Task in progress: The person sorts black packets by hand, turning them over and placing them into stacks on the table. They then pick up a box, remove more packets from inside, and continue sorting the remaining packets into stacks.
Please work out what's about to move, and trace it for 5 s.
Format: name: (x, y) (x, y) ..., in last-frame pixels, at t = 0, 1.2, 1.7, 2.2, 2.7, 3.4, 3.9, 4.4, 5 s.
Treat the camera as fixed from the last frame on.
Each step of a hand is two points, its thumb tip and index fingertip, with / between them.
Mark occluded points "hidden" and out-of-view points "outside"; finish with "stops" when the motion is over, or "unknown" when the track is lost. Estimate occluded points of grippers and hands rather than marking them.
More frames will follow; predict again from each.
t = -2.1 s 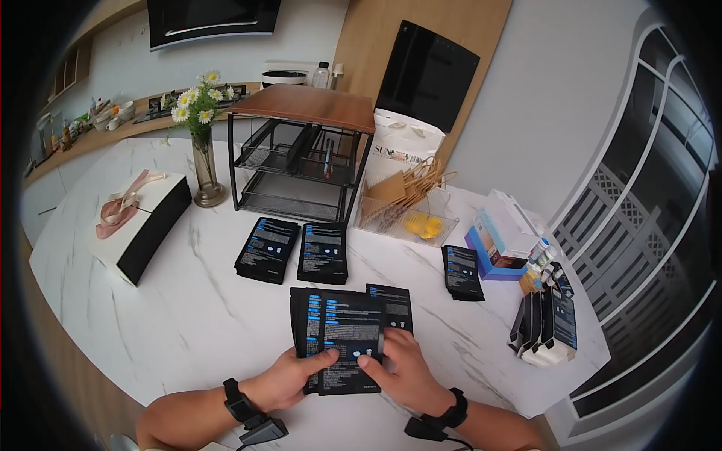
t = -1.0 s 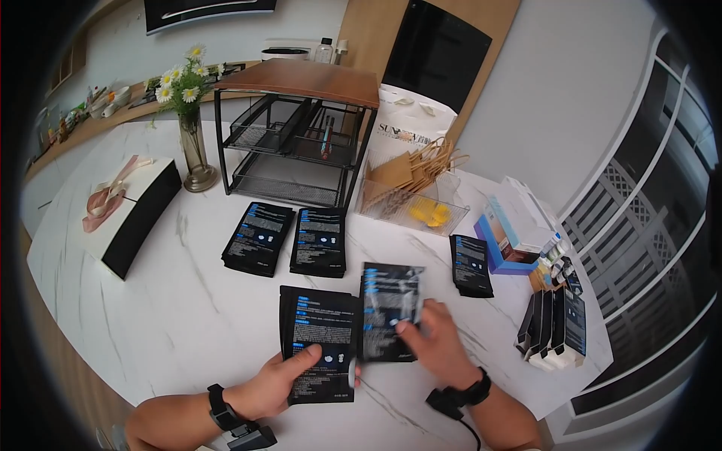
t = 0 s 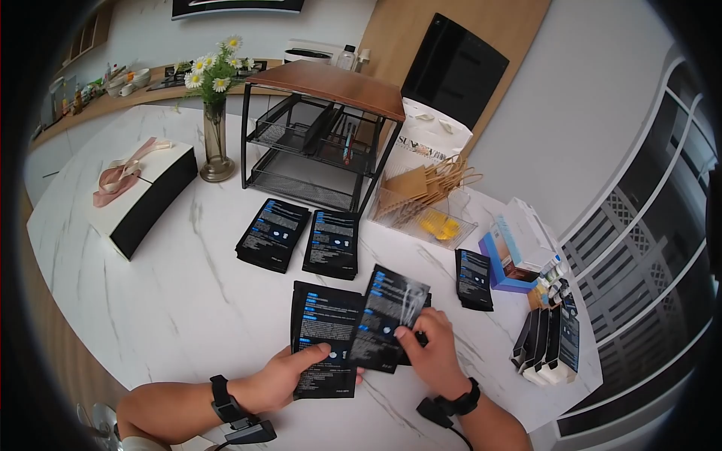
stack of black packets: (324, 339) (330, 343) (332, 342) (331, 342) (334, 340) (324, 335) (334, 343) (341, 349) (332, 340)
black packet with blue print: hidden (378, 324) (407, 315) (407, 322) (406, 322) hidden hidden hidden hidden
black packet with blue print: hidden hidden hidden hidden (342, 344) (399, 311) (402, 317) (402, 317) hidden
black packet with blue print: hidden hidden hidden hidden hidden hidden (342, 346) (358, 347) (412, 320)
left hand: (328, 349)/(345, 344) (336, 358)/(348, 352) (333, 358)/(344, 348) (334, 358)/(342, 346) (336, 353)/(343, 347) (325, 339)/(347, 339) (336, 354)/(340, 347) (348, 360)/(351, 361) (330, 348)/(340, 344)
right hand: (395, 334)/(412, 339) (388, 342)/(405, 344) (425, 319)/(430, 321) (424, 326)/(432, 325) (414, 331)/(425, 337) (412, 327)/(421, 335) (406, 336)/(418, 339) (369, 376)/(376, 374) (421, 331)/(438, 331)

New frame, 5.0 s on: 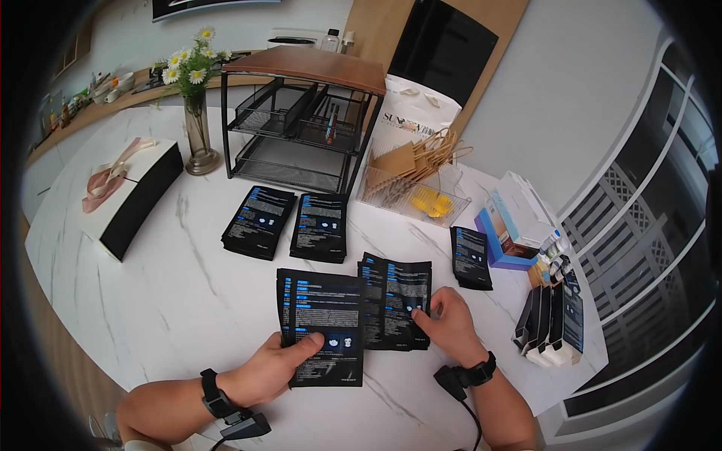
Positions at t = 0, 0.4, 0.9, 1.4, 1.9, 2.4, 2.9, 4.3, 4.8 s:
stack of black packets: (322, 327) (331, 330) (323, 330) (330, 330) (325, 328) (366, 330) (395, 306) (385, 303) (384, 292)
black packet with blue print: hidden (342, 333) (397, 293) (401, 302) hidden hidden hidden hidden hidden
black packet with blue print: hidden hidden hidden (339, 333) (403, 295) (408, 291) hidden hidden hidden
black packet with blue print: hidden hidden hidden hidden (325, 328) (368, 331) (489, 334) (394, 298) hidden
left hand: (319, 336)/(331, 331) (329, 340)/(338, 345) (320, 343)/(341, 337) (330, 339)/(343, 339) (330, 347)/(344, 344) (361, 337)/(359, 367) (378, 336)/(384, 298) (372, 341)/(364, 303) (365, 320)/(360, 272)
right hand: (416, 314)/(434, 314) (371, 354)/(383, 349) (407, 312)/(423, 319) (395, 323)/(413, 327) (409, 312)/(424, 320) (404, 323)/(396, 319) (488, 337)/(502, 329) (427, 279)/(424, 277) (389, 314)/(399, 279)

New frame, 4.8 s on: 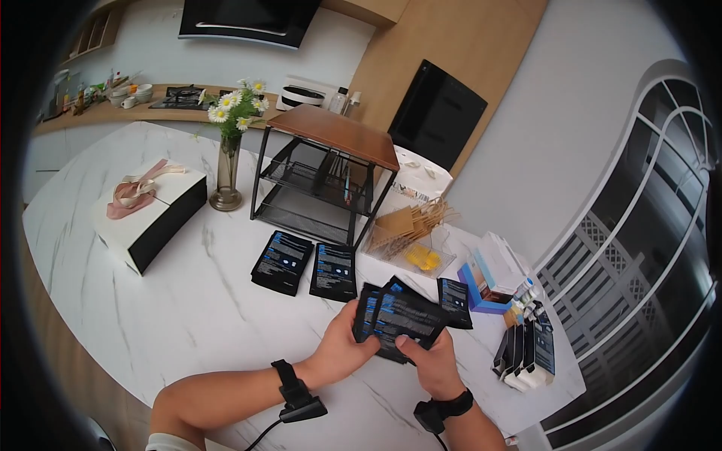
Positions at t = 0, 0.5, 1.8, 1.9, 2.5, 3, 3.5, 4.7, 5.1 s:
stack of black packets: (397, 320) (401, 336) (391, 337) (401, 332) (389, 335) (396, 345) (393, 349) stops
left hand: (380, 343)/(376, 307) (378, 356)/(379, 328) (378, 361)/(386, 342) (375, 350)/(381, 337) (366, 338)/(363, 320) (367, 323)/(368, 330) (368, 324)/(367, 334) (364, 327)/(362, 340) (361, 329)/(362, 342)
right hand: (399, 338)/(406, 313) (392, 356)/(390, 336) (389, 355)/(393, 331) (405, 345)/(419, 322) (404, 345)/(413, 321) (419, 333)/(409, 333) (416, 333)/(404, 340) (410, 336)/(399, 345) (412, 334)/(401, 345)

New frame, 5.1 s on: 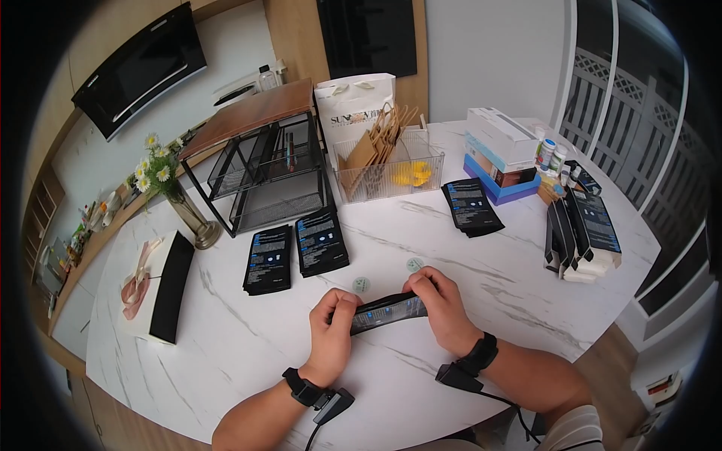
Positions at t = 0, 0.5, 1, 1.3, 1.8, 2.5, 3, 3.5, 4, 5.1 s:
left hand: (348, 297)/(360, 309) (350, 297)/(361, 309) (346, 293)/(357, 306) (347, 295)/(357, 306) (345, 295)/(356, 307) (333, 289)/(346, 300) (353, 299)/(361, 307) (418, 375)/(391, 286) (417, 366)/(384, 285) (407, 350)/(365, 282)
right hand: (412, 276)/(409, 293) (413, 280)/(407, 292) (410, 280)/(406, 294) (411, 281)/(406, 293) (408, 284)/(404, 294) (397, 306)/(396, 289) (418, 290)/(416, 283) (405, 333)/(392, 308) (381, 382)/(370, 292) (365, 358)/(381, 282)

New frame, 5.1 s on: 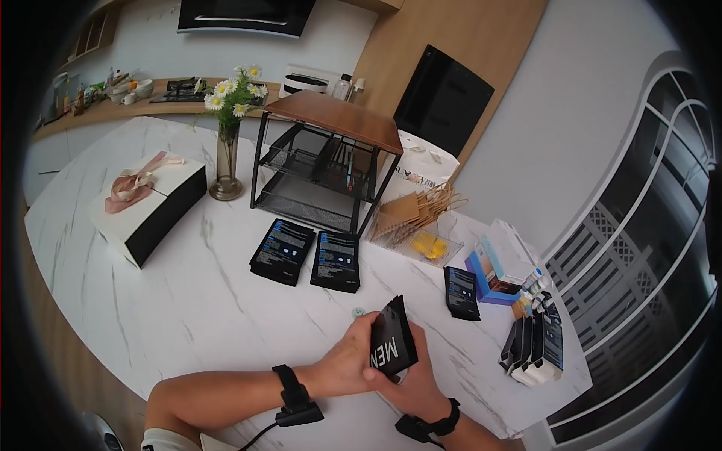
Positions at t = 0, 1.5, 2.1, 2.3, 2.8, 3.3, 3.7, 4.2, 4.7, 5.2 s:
stack of black packets: (391, 339) (384, 330) (377, 334) (372, 340) (375, 336) (390, 339) (379, 346) (374, 349) (382, 351) (382, 348)
left hand: (390, 382)/(379, 315) (381, 345)/(383, 325) (378, 338)/(376, 316) (374, 326)/(375, 313) (378, 312)/(381, 299) (396, 390)/(403, 334) (406, 387)/(401, 331) (404, 376)/(399, 346) (400, 385)/(404, 349) (402, 378)/(395, 338)
right hand: (365, 376)/(400, 320) (389, 351)/(385, 328) (379, 353)/(372, 333) (379, 357)/(371, 333) (384, 356)/(374, 330) (400, 365)/(374, 346) (384, 377)/(363, 368) (373, 384)/(361, 371) (374, 383)/(362, 360) (372, 382)/(362, 367)

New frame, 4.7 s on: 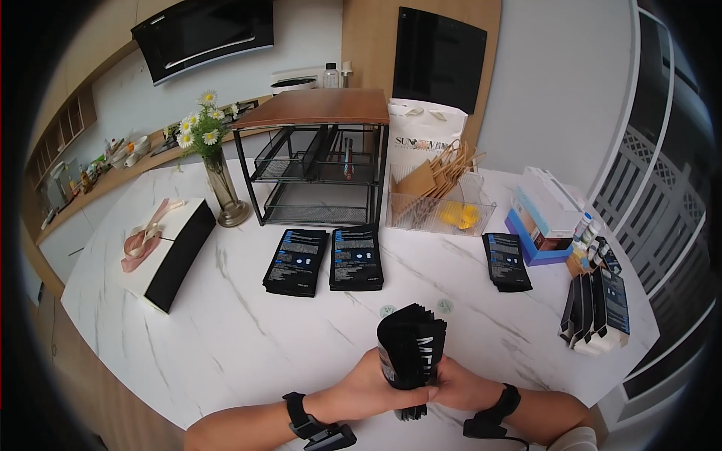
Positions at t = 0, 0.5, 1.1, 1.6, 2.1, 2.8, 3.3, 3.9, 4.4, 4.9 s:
stack of black packets: (411, 355) (411, 352) (415, 338) (423, 350) (424, 345) (419, 350) (419, 343) stops
left hand: (432, 394)/(435, 350) (433, 386)/(423, 339) (435, 374)/(398, 323) (414, 361)/(407, 342) (413, 359)/(408, 339) (405, 362)/(401, 342) stops
right hand: (407, 391)/(392, 367) (407, 389)/(393, 374) (416, 373)/(407, 358) (414, 364)/(412, 343) (419, 359)/(420, 331) (419, 358)/(418, 339) stops

